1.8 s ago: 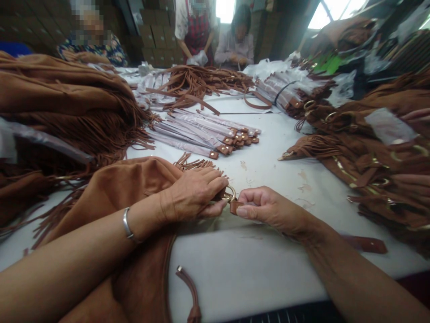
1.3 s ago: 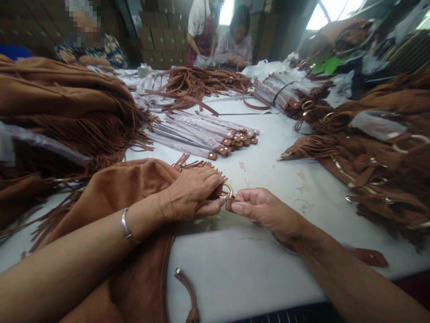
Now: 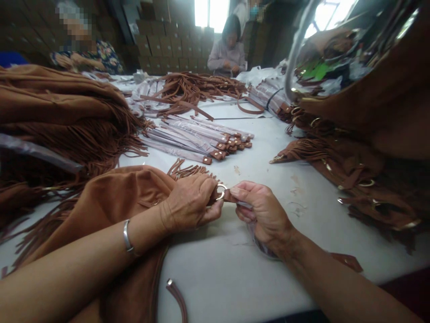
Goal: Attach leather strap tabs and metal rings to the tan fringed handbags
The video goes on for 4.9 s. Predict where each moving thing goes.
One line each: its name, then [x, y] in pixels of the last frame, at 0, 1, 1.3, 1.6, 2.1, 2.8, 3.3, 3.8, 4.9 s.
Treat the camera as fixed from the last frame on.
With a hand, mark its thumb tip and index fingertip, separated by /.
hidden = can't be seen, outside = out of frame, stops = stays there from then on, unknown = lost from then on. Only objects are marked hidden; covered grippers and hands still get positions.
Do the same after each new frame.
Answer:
tan fringed handbag: [114, 238] [108, 246] [105, 249] [108, 247] [108, 252] [120, 227] [119, 252] hidden outside
plastic-wrapped leather strap: [269, 252] [281, 260] [296, 254] [294, 255] [280, 245] [274, 197] [307, 228] hidden [270, 221]
left hand: [217, 198]/[216, 195] [222, 207]/[214, 202] [222, 214]/[217, 206] [221, 207]/[215, 204] [230, 241]/[218, 209] [227, 180]/[219, 185] [233, 176]/[232, 171] outside outside
right hand: [230, 190]/[234, 196] [227, 194]/[234, 199] [224, 202]/[232, 211] [220, 200]/[235, 211] [222, 205]/[232, 213] [245, 171]/[242, 179] [300, 222]/[299, 220] unknown

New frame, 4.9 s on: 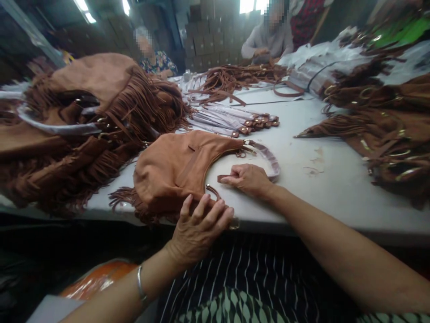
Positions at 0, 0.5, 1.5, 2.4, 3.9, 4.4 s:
tan fringed handbag: [173, 170] [175, 157] [183, 142] [177, 143] [189, 145] [187, 143]
plastic-wrapped leather strap: [274, 163] [259, 139] [254, 135] [261, 123] [272, 134] [269, 134]
left hand: [219, 225]/[232, 214] [231, 169]/[224, 159] [239, 162]/[236, 142] [240, 166]/[239, 157] [246, 165]/[243, 157] [244, 164]/[239, 158]
right hand: [220, 180]/[235, 183] [249, 142]/[255, 152] [243, 146]/[245, 153] [236, 151]/[249, 156] [250, 151]/[253, 160] [252, 144]/[253, 161]

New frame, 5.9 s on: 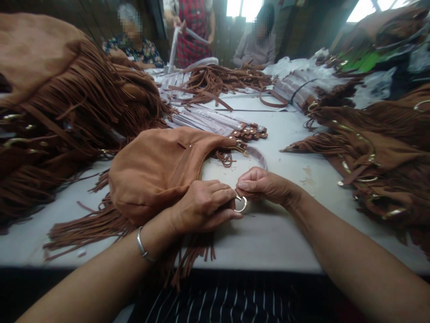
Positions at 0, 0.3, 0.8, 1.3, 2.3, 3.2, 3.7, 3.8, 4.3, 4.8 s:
plastic-wrapped leather strap: [261, 159] [257, 162] [252, 163] [252, 160] [256, 161] [255, 163] [251, 160] [251, 161] [253, 165] [250, 165]
left hand: [238, 215]/[234, 206] [240, 221]/[235, 208] [238, 223]/[235, 206] [238, 214]/[234, 198] [239, 222]/[236, 192] [231, 214]/[229, 187] [237, 217]/[224, 202] [237, 216]/[225, 202] [236, 220]/[224, 205] [229, 213]/[223, 199]
right hand: [239, 184]/[250, 196] [244, 192]/[255, 205] [246, 198]/[255, 214] [241, 190]/[250, 204] [244, 202]/[248, 216] [235, 201]/[242, 216] [237, 194]/[246, 210] [237, 190]/[247, 207] [238, 204]/[247, 220] [230, 206]/[241, 222]

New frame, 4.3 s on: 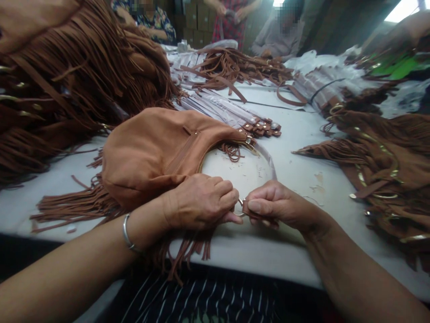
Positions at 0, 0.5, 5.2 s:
left hand: [240, 220]/[228, 201] [234, 212]/[228, 195] unknown
right hand: [246, 204]/[252, 221] [237, 204]/[246, 223] unknown

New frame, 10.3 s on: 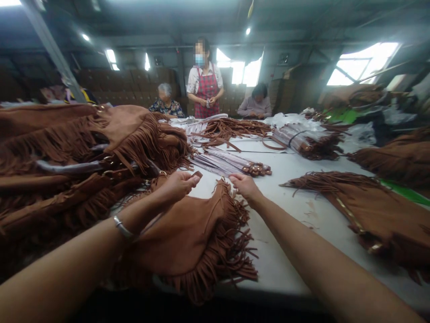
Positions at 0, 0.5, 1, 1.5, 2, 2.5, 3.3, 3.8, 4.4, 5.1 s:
tan fringed handbag: [188, 235] [195, 208] [197, 200] [194, 203] [198, 207] [191, 236] [210, 243] [230, 233] [221, 246] [220, 248]
plastic-wrapped leather strap: [153, 221] [196, 187] [200, 183] [194, 181] [190, 183] [153, 204] [166, 213] [168, 208] [162, 213] [158, 222]
left hand: [202, 176]/[195, 186] [219, 187]/[212, 184] [219, 184]/[213, 181] [213, 175]/[206, 174] [209, 175]/[203, 181] [207, 196]/[193, 194] [218, 184]/[213, 189] [228, 190]/[221, 195] [230, 196]/[219, 201] [230, 195]/[223, 199]
right hand: [230, 180]/[226, 181] [217, 195]/[210, 195] [230, 175]/[229, 182] [210, 189]/[211, 189] [211, 190]/[209, 186] [212, 213]/[213, 209] [222, 207]/[223, 205] [234, 205]/[235, 204] [222, 208]/[230, 205] [223, 204]/[229, 205]

